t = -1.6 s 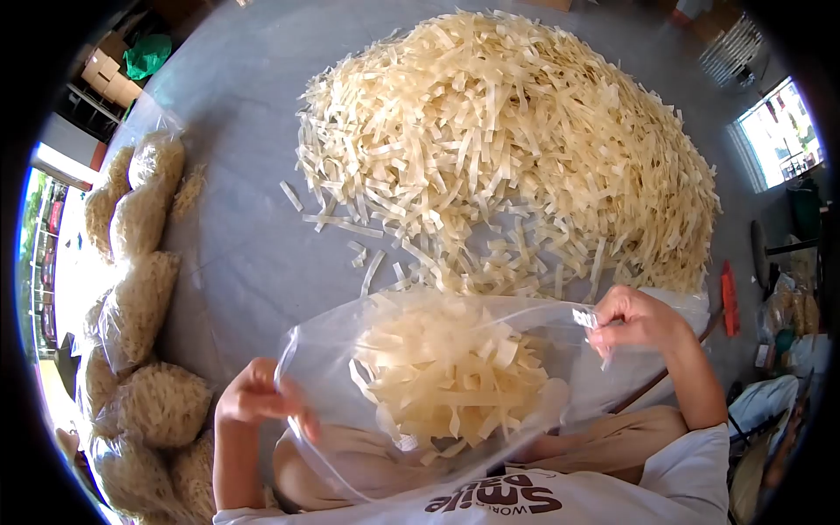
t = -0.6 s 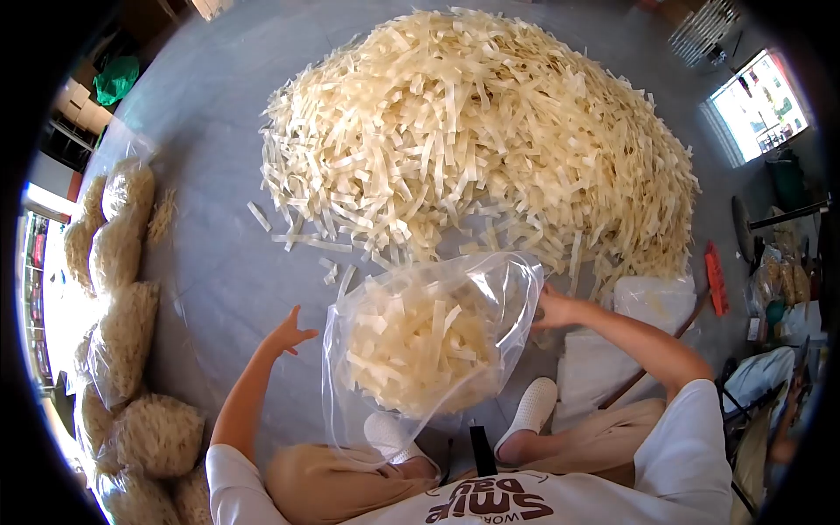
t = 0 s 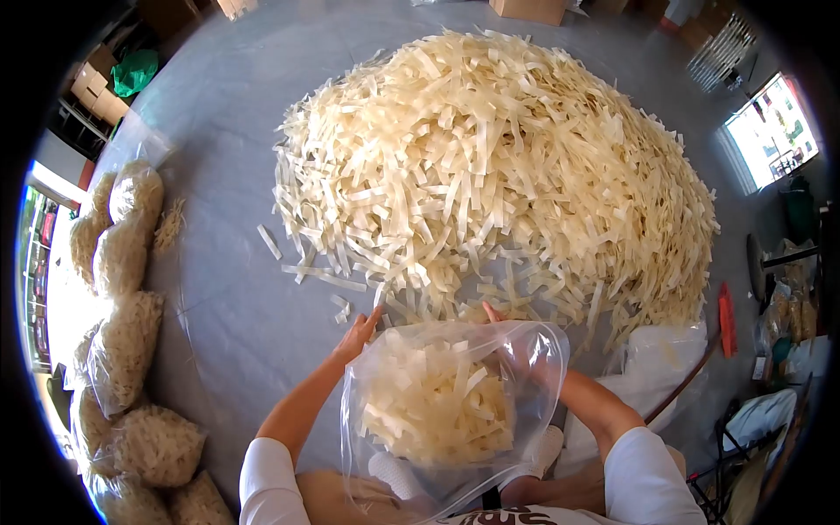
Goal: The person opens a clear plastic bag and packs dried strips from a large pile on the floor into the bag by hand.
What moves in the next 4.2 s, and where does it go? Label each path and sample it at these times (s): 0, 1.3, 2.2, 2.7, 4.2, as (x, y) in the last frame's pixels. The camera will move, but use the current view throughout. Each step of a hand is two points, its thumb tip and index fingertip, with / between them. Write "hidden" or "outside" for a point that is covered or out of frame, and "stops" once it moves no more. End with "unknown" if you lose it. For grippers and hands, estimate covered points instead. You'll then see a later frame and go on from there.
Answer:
bunch of dried strips: (433, 312) (421, 273) hidden hidden hidden
left hand: (380, 348)/(377, 306) (409, 290)/(409, 243) (348, 452)/(368, 425) (348, 349)/(333, 305) (370, 344)/(318, 297)
right hand: (483, 353)/(479, 316) (423, 304)/(432, 238) (511, 418)/(496, 383) (505, 282)/(507, 256) (391, 222)/(391, 221)

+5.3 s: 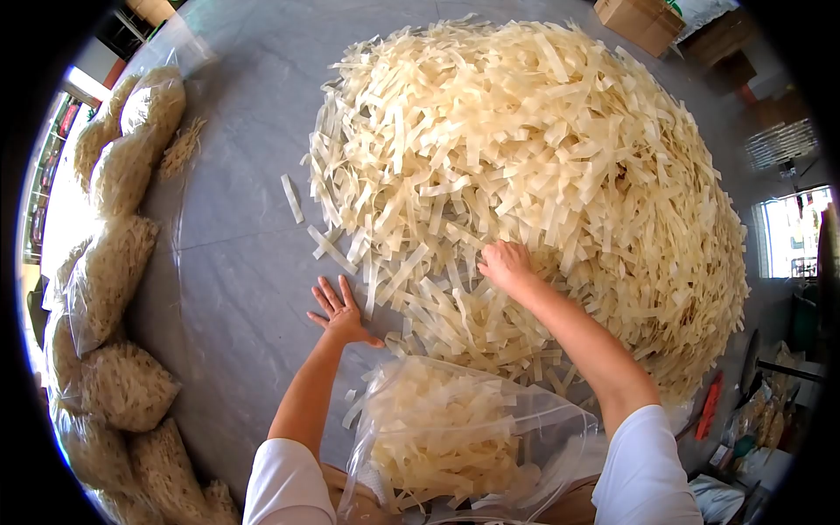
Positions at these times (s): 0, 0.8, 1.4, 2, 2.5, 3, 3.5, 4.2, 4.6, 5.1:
bunch of dried strips: hidden hidden hidden hidden hidden hidden hidden hidden (481, 319) (499, 314)
right hand: (488, 264)/(493, 262) (481, 9)/outside (499, 151)/(495, 82) (512, 323)/(475, 289) (552, 179)/(566, 128) (484, 338)/(472, 299) (594, 263)/(600, 235) (590, 317)/(624, 298) (547, 344)/(547, 328) (516, 347)/(519, 318)

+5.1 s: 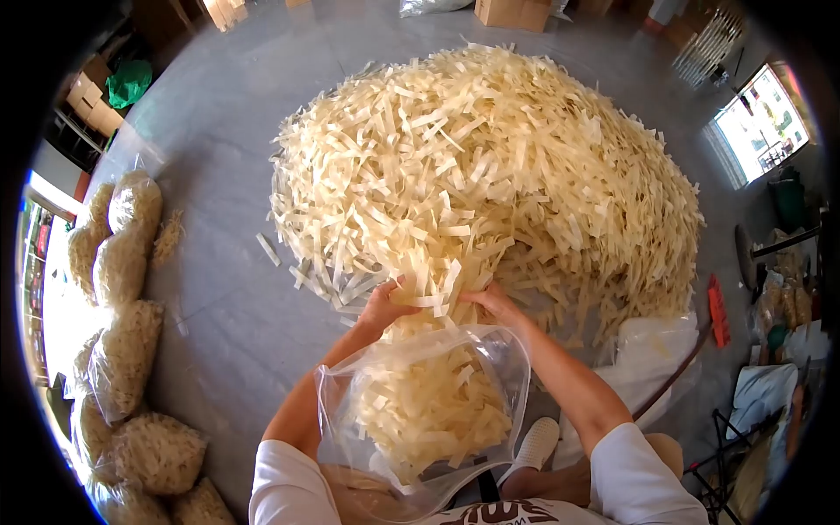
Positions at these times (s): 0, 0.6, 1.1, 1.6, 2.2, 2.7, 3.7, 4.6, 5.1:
clear plastic bag: (424, 413) (424, 413) (424, 413) (422, 427) (418, 400) (422, 398) (428, 391) (436, 406) (436, 406)
bunch of dried strips: (437, 273) (449, 212) (436, 389) (418, 406) (404, 392) (399, 399) hidden hidden hidden
left hand: (419, 310)/(418, 283) (408, 276)/(400, 247) (398, 454)/(380, 409) (349, 406)/(350, 373) (330, 344)/(321, 348) (330, 340)/(321, 353) (298, 317)/(310, 337) (387, 243)/(341, 219) (414, 281)/(387, 237)
right hand: (458, 292)/(458, 275) (497, 260)/(495, 194) (480, 433)/(485, 340) (472, 428)/(452, 368) (451, 427)/(437, 373) (452, 419)/(416, 379) (531, 326)/(536, 353) (431, 209)/(467, 173) (422, 257)/(425, 233)

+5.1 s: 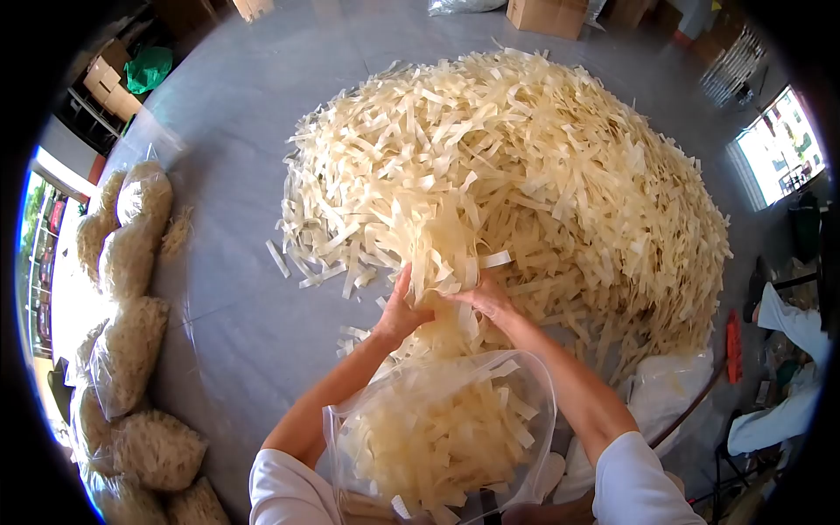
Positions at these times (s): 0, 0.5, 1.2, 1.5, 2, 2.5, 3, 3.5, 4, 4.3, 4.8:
clear plastic bag: (441, 437) (441, 437) (441, 437) (441, 437) (428, 435) (442, 449) (450, 445) (478, 476) (465, 455) stops
bunch of dried strips: (440, 256) (516, 203) (454, 439) (443, 435) (418, 449) (419, 473) hidden hidden hidden hidden hidden
left hand: (432, 313)/(406, 261) (457, 315)/(436, 188) (384, 514)/(420, 486) (342, 435)/(334, 396) (332, 441)/(334, 436) (346, 481)/(351, 479) (352, 466)/(343, 468) outside (337, 481)/(328, 491) (330, 400)/(337, 389) (388, 359)/(343, 303)
right hand: (443, 292)/(448, 263) (508, 302)/(515, 237) (498, 468)/(496, 426) (496, 458)/(492, 414) (439, 508)/(424, 463) outside/(456, 480) (521, 430)/(533, 431) (609, 458)/(615, 467) (584, 409)/(588, 424) (601, 363)/(587, 358) (511, 353)/(536, 331)

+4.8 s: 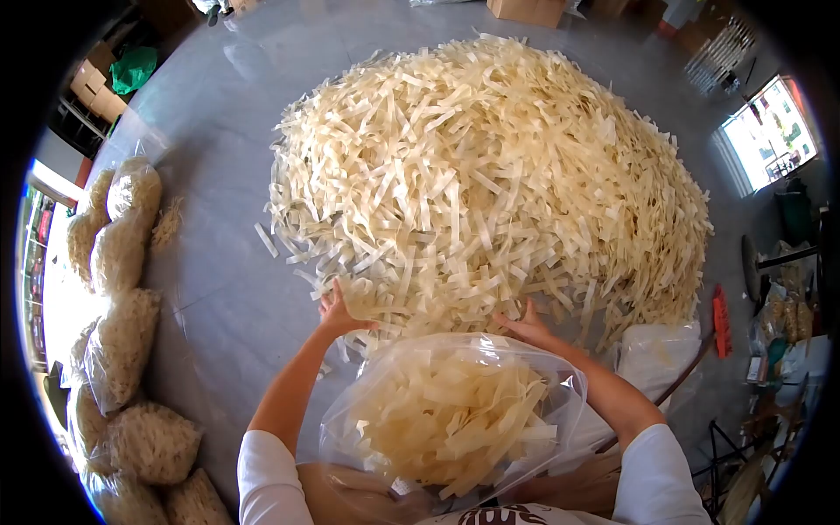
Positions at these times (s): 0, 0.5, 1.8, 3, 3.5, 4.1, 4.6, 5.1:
bunch of dried strips: (430, 304) (440, 279) (426, 448) hidden hidden hidden hidden hidden
left hand: (375, 330)/(330, 278) (425, 322)/(418, 268) (377, 505)/(401, 484) (350, 353)/(334, 301) stops
right hand: (494, 316)/(518, 298) (443, 303)/(451, 275) (520, 481)/(493, 445) (495, 280)/(501, 217) (459, 200)/(462, 199) (504, 281)/(505, 282) (316, 128)/(309, 111) (398, 228)/(406, 233)

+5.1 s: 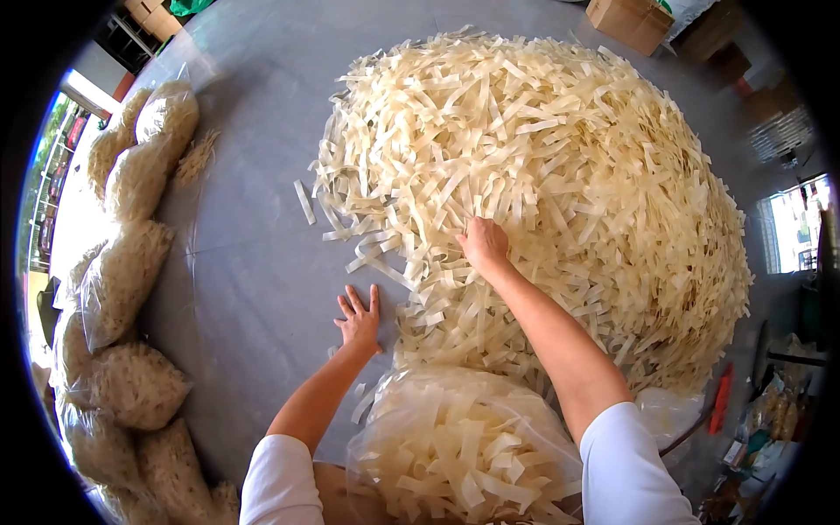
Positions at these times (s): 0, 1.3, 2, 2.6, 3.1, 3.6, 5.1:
clear plastic bag: (466, 449) (466, 449) (466, 449) (466, 449) (466, 449) (466, 449) (474, 490)
bunch of dried strips: hidden hidden hidden hidden (483, 302) (504, 257) (684, 424)
left hand: (377, 354)/(372, 287) (379, 354)/(372, 287) (379, 353)/(372, 287) (377, 354)/(371, 304) (354, 323)/(343, 302) (486, 293)/(471, 237) outside/(708, 509)
right hand: (461, 231)/(469, 240) (495, 244)/(496, 190) (539, 252)/(538, 212) (480, 310)/(475, 259) (595, 313)/(620, 299) (524, 290)/(550, 271) (654, 448)/(614, 418)

